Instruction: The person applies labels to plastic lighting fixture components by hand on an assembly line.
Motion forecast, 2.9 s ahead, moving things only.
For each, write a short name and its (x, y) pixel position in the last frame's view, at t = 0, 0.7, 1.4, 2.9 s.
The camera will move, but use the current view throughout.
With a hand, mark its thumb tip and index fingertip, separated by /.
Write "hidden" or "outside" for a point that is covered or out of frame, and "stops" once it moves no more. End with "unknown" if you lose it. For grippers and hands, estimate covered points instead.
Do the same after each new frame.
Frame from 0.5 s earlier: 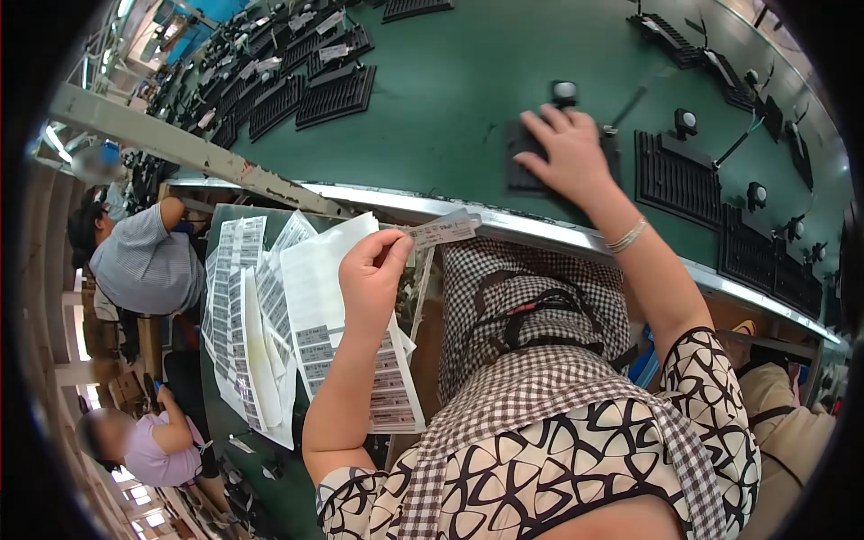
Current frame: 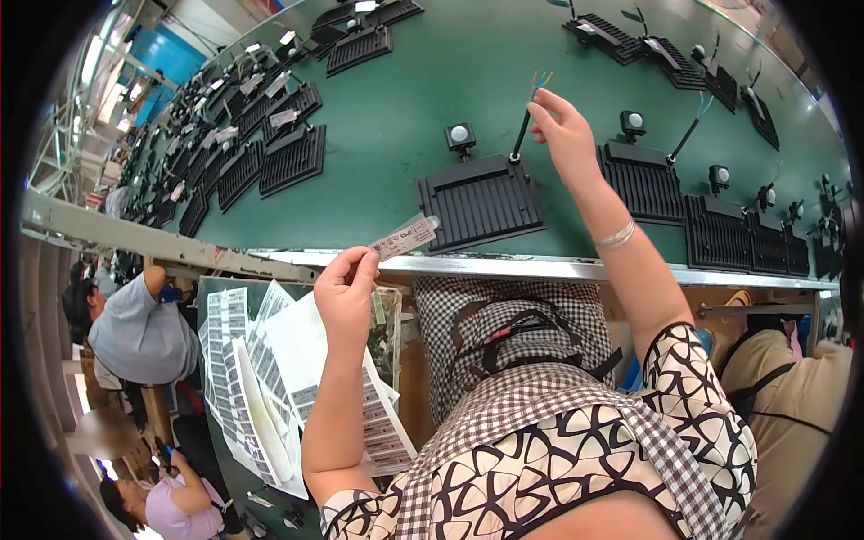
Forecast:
printed silver label: (405, 238) (446, 128) (480, 105) (480, 139)
left hand: (370, 254)/(372, 251) (411, 141)/(413, 145) (449, 114)/(447, 119) (441, 136)/(435, 142)
right hand: (532, 104)/(526, 103) (506, 105)/(495, 110) (506, 110)/(498, 106) (509, 131)/(506, 134)

